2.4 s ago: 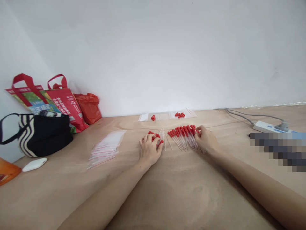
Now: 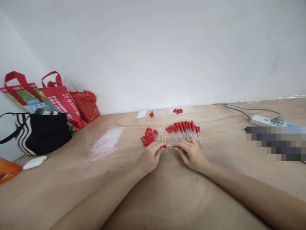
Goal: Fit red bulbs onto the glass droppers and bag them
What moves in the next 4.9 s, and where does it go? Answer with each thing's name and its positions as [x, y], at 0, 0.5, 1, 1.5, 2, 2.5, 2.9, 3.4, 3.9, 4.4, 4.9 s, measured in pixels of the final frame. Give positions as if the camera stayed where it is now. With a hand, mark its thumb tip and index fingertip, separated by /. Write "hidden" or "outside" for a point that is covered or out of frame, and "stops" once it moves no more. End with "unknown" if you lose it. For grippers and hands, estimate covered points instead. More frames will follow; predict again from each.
red rubber bulb: [164, 146] [165, 152] [165, 155] [166, 153] [181, 120] hidden hidden hidden hidden hidden hidden
glass dropper tube: [173, 146] [172, 151] [173, 155] [172, 153] [185, 129] hidden hidden hidden hidden hidden hidden
red rubber bulb: hidden hidden hidden hidden hidden hidden [148, 144] [148, 143] [163, 149] [163, 149] [165, 154]
glass dropper tube: hidden hidden hidden hidden hidden hidden hidden hidden [177, 147] [174, 149] [173, 153]
left hand: [164, 148]/[167, 147] [166, 153]/[168, 154] [168, 157]/[169, 158] [168, 154]/[169, 156] [151, 141]/[150, 137] [152, 141]/[151, 137] [153, 143]/[150, 141] [152, 143]/[152, 144] [162, 151]/[167, 148] [164, 151]/[167, 150] [166, 155]/[167, 156]
right hand: [177, 149]/[172, 149] [179, 151]/[171, 150] [177, 155]/[174, 157] [174, 153]/[172, 157] [185, 129]/[183, 127] [174, 131]/[176, 130] [167, 136]/[169, 136] [168, 135]/[169, 136] [183, 150]/[177, 149] [179, 152]/[174, 152] [181, 152]/[173, 153]

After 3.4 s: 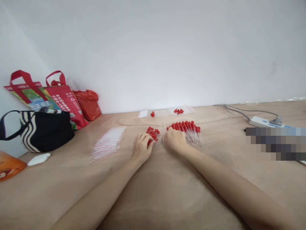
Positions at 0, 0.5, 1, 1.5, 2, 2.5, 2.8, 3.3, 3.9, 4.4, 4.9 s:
red rubber bulb: [150, 142] [165, 147] [165, 147] [166, 152] [167, 154] [166, 146] [184, 129] hidden hidden hidden hidden
glass dropper tube: hidden [178, 145] [175, 148] [174, 152] [174, 154] [176, 147] [187, 134] hidden hidden hidden hidden
red rubber bulb: hidden hidden hidden hidden hidden hidden hidden [146, 140] [147, 140] [162, 146] [162, 147]
left hand: [154, 142]/[154, 143] [164, 149]/[168, 146] [165, 150]/[168, 148] [168, 154]/[169, 154] [169, 156]/[169, 157] [164, 150]/[164, 144] [148, 138]/[149, 137] [152, 140]/[149, 140] [151, 140]/[150, 141] [162, 148]/[164, 146] [164, 148]/[166, 147]
right hand: [169, 135]/[170, 135] [184, 149]/[178, 147] [180, 151]/[175, 151] [182, 151]/[174, 152] [179, 154]/[176, 158] [180, 147]/[178, 150] [182, 133]/[181, 131] [171, 130]/[173, 131] [166, 137]/[167, 137] [182, 146]/[178, 146] [180, 150]/[173, 148]

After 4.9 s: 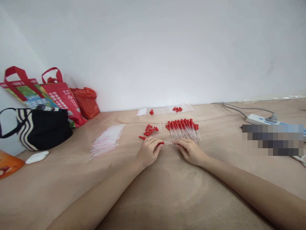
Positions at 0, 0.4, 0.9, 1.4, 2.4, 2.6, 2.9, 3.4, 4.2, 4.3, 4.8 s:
red rubber bulb: [160, 144] [163, 147] [163, 148] [165, 150] [170, 124] hidden hidden hidden hidden hidden hidden
red rubber bulb: hidden hidden hidden hidden [161, 147] [161, 143] [151, 144] [151, 144] [160, 145] [160, 144] [164, 148]
glass dropper tube: hidden hidden hidden hidden hidden hidden hidden [162, 127] [174, 145] [172, 144] [171, 148]
left hand: [163, 145]/[164, 144] [164, 147]/[165, 149] [166, 149]/[165, 151] [167, 151]/[167, 151] [161, 148]/[158, 149] [160, 144]/[158, 146] [148, 135]/[147, 137] [150, 137]/[150, 136] [161, 146]/[162, 145] [162, 146]/[162, 146] [165, 149]/[165, 150]
right hand: [178, 147]/[172, 145] [178, 146]/[173, 147] [177, 148]/[174, 150] [174, 149]/[173, 152] [171, 127]/[173, 128] [168, 127]/[169, 128] [163, 128]/[164, 127] [165, 130]/[166, 130] [177, 145]/[180, 147] [176, 145]/[178, 147] [174, 149]/[177, 150]

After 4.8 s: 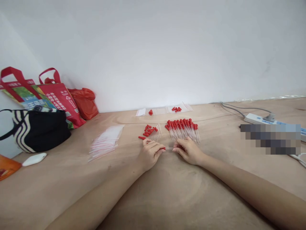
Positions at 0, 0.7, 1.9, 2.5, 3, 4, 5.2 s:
red rubber bulb: hidden hidden [149, 144] [147, 143] [150, 139] [159, 145] [163, 150]
glass dropper tube: hidden hidden hidden hidden [172, 130] [170, 144] [170, 150]
left hand: [164, 149]/[165, 150] [166, 153]/[166, 154] [153, 145]/[153, 142] [150, 143]/[151, 143] [152, 141]/[154, 138] [162, 147]/[163, 142] [165, 151]/[167, 153]
right hand: [174, 149]/[176, 151] [174, 151]/[176, 153] [165, 130]/[166, 129] [161, 129]/[162, 130] [180, 134]/[177, 133] [177, 147]/[174, 148] [176, 150]/[174, 153]

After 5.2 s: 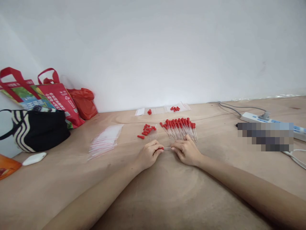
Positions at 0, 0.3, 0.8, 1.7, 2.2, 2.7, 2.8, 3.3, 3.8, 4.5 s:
red rubber bulb: [141, 137] [141, 137] [141, 137] [140, 138] [140, 136] [139, 137] [142, 137] [155, 148] [159, 145] [160, 150]
glass dropper tube: hidden hidden hidden hidden hidden [164, 134] [169, 139] [174, 143] [169, 145] [167, 150]
left hand: [163, 149]/[165, 151] [163, 151]/[166, 153] [161, 148]/[162, 142] [144, 138]/[145, 137] [143, 137]/[144, 136] [144, 137]/[143, 134] [146, 138]/[146, 135] [157, 150]/[159, 145] [158, 146]/[161, 147] [162, 150]/[163, 153]
right hand: [173, 148]/[172, 151] [171, 149]/[172, 154] [169, 147]/[171, 152] [159, 128]/[161, 129] [159, 131]/[159, 132] [169, 136]/[171, 139] [176, 140]/[178, 143] [175, 146]/[179, 145] [173, 144]/[174, 147] [172, 149]/[174, 151]

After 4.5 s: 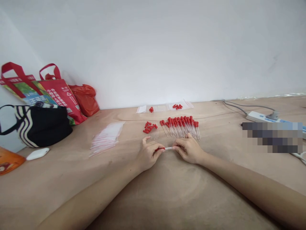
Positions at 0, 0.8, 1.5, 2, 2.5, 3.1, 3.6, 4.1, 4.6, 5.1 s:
red rubber bulb: [162, 149] [165, 150] [169, 123] hidden hidden hidden hidden hidden hidden hidden
red rubber bulb: hidden hidden hidden hidden hidden [148, 127] [146, 129] [161, 141] [161, 142] [164, 147]
glass dropper tube: hidden hidden hidden hidden hidden hidden [167, 128] [175, 141] [173, 143] [174, 146]
left hand: [164, 149]/[164, 152] [165, 150]/[168, 151] [144, 132]/[143, 127] [147, 135]/[148, 132] [149, 131]/[150, 128] [152, 127]/[152, 127] [150, 127]/[149, 124] [163, 144]/[165, 142] [164, 143]/[165, 142] [166, 147]/[166, 149]
right hand: [174, 148]/[175, 150] [170, 148]/[173, 155] [170, 127]/[170, 128] [160, 127]/[165, 127] [164, 126]/[167, 125] [155, 129]/[159, 129] [167, 130]/[168, 134] [185, 144]/[179, 143] [181, 146]/[176, 145] [182, 146]/[178, 147]

